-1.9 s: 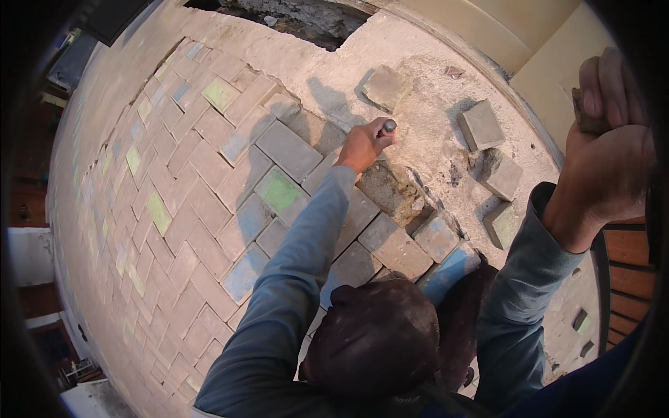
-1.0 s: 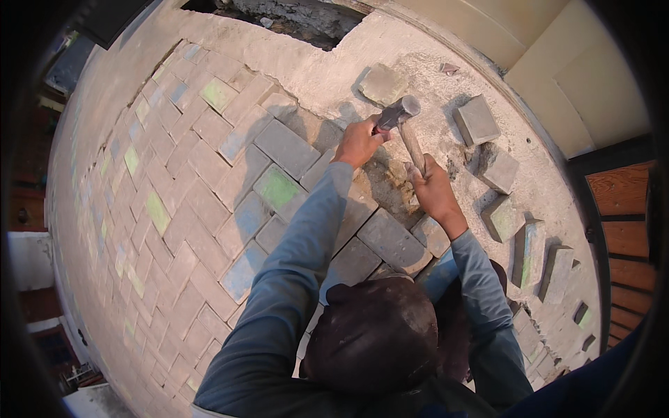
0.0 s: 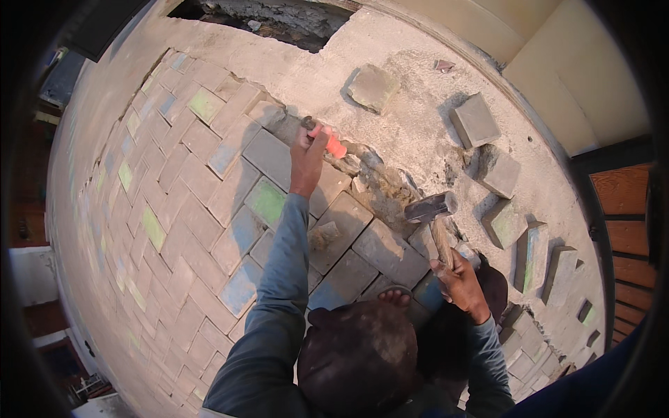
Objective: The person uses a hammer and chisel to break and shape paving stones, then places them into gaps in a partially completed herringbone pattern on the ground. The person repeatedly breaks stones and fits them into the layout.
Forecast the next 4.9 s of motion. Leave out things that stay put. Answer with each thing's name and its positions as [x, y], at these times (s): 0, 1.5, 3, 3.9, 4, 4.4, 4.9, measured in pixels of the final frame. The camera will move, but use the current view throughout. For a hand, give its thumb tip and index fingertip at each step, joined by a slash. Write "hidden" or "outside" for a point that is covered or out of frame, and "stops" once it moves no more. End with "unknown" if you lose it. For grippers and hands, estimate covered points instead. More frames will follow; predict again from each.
sledge hammer with wooden handle: [437, 223] hidden [436, 280] stops
steel chisel with red grip: [326, 141] [283, 243] hidden hidden hidden hidden hidden
broken concrete chunks: [324, 235] [324, 235] hidden [492, 354] [497, 362] hidden hidden
left hand: [328, 130]/[327, 128] [307, 261]/[282, 223] [356, 239]/[348, 216] [521, 271]/[519, 253] [524, 274]/[522, 256] [539, 283]/[535, 270] [529, 262]/[523, 253]
right hand: [433, 262]/[432, 261] [368, 214]/[371, 187] [320, 272]/[313, 250] [468, 366]/[474, 346] [475, 371]/[482, 351] unknown

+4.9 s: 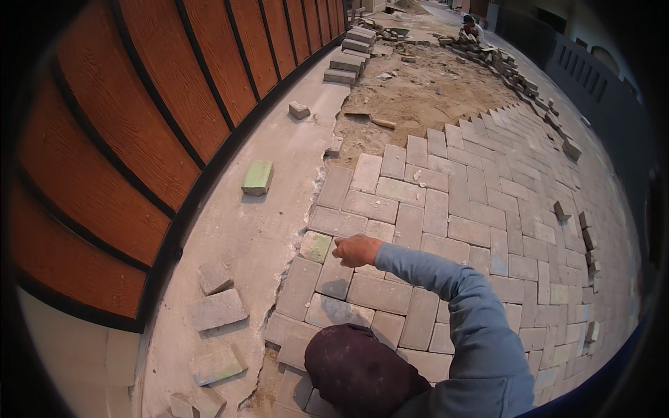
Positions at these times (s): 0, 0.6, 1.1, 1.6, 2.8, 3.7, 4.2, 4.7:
left hand: [215, 378]/[215, 380] outside outside outside outside outside outside outside
right hand: [343, 263]/[340, 256] [250, 397]/[234, 388] outside outside outside outside outside unknown

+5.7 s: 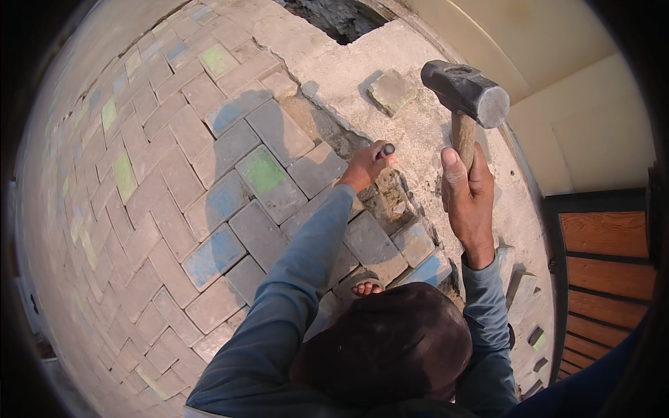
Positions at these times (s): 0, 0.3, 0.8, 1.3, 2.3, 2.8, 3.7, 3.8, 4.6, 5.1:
sledge hammer with wooden handle: [464, 115] [413, 156] [420, 275] hidden hidden [404, 288] stops
steel chisel with red grip: [386, 154] [386, 156] [281, 178] [272, 196] [270, 197] [270, 196] [263, 189] [269, 192] [272, 197] [270, 199]
paver with blue and green paint: [505, 266] [505, 266] [505, 266] [505, 266] [505, 266] [505, 266] [496, 272] [498, 281] [395, 180] [375, 188]
left hand: [394, 162]/[389, 153] [396, 162]/[391, 152] [294, 165]/[290, 161] [281, 205]/[272, 188] [282, 208]/[272, 190] [279, 206]/[270, 190] [277, 201]/[268, 185] [281, 202]/[272, 185] [282, 206]/[273, 188] [281, 208]/[270, 189]
right hand: [445, 153]/[446, 155] [419, 180]/[428, 180] [422, 291]/[431, 285] [358, 221]/[363, 201] [385, 212]/[379, 195] [521, 370]/[526, 364] [483, 280]/[516, 262] [488, 284]/[521, 272] [385, 202]/[416, 151] [368, 211]/[386, 165]

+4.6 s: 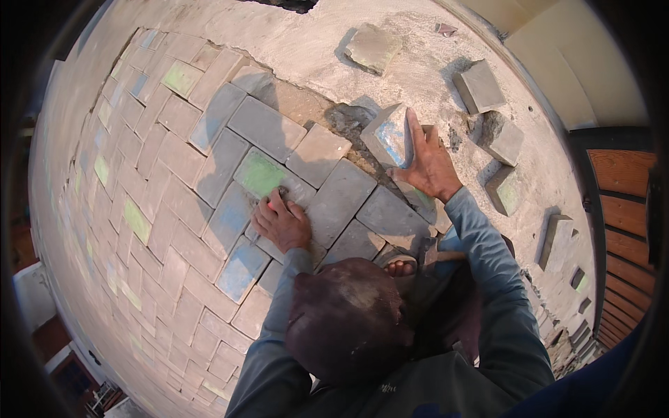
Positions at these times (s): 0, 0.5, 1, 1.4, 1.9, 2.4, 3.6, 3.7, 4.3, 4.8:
sledge hammer with wooden handle: [439, 256] [439, 256] [439, 256] [439, 256] [486, 180] [426, 160] [431, 182] [420, 172] [410, 168] [425, 165]
paver with blue and green paint: [397, 152] [381, 159] [393, 165] stops
right hand: [394, 174]/[414, 110] [380, 184]/[386, 131] [410, 204]/[414, 179] [444, 259]/[444, 245] [465, 200]/[476, 186] [420, 187]/[433, 176] [430, 198]/[439, 190] [426, 198]/[435, 187] [415, 193]/[426, 185] [424, 191]/[436, 182]

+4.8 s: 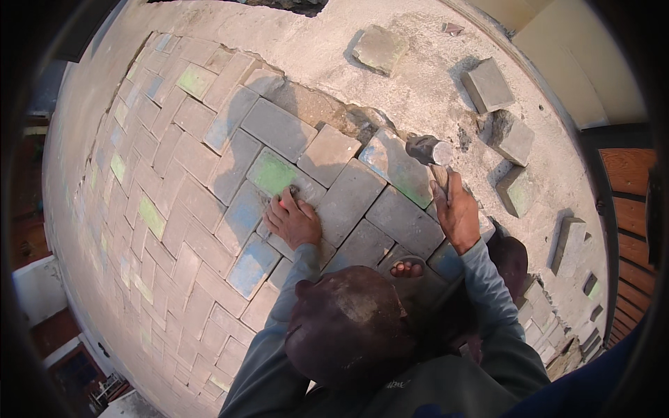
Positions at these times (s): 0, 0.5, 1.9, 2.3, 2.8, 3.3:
sledge hammer with wooden handle: [435, 164] [441, 158] [454, 182] [440, 178] [443, 181] [448, 188]
right hand: [435, 191]/[447, 181] [436, 183]/[449, 181] [446, 202]/[457, 198] [442, 203]/[451, 194] [444, 202]/[451, 193] [450, 204]/[461, 195]

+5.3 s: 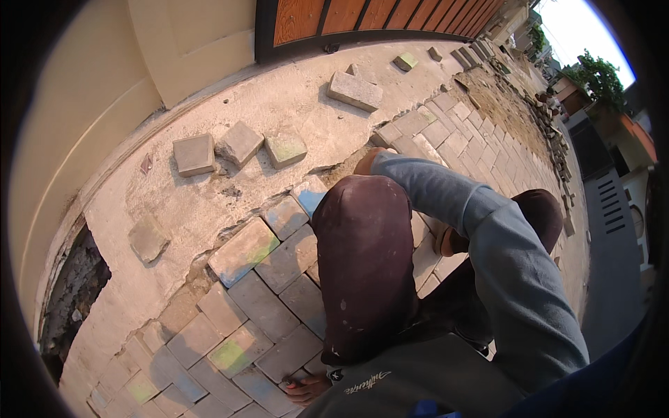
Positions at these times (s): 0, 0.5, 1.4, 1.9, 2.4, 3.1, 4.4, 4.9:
sledge hammer with wooden handle: hidden [407, 87] [400, 102] [406, 98] [411, 90] [392, 111] [487, 57] [450, 59]
steel chisel with red grip: hidden hidden [230, 98] [328, 132] [327, 135] [338, 137] [347, 136] [352, 141]
left hand: [295, 373]/[283, 378] [288, 381]/[279, 386] [232, 78]/[215, 84] [337, 133]/[329, 131] [340, 135]/[329, 134] [350, 143]/[338, 135] [354, 136]/[348, 128] [361, 142]/[356, 133]
right hand: [365, 185]/[366, 178] [428, 92]/[427, 83] [411, 104]/[415, 102] [408, 111]/[409, 119] [416, 103]/[408, 111] [393, 125]/[395, 118] [491, 42]/[482, 60] [439, 78]/[441, 89]

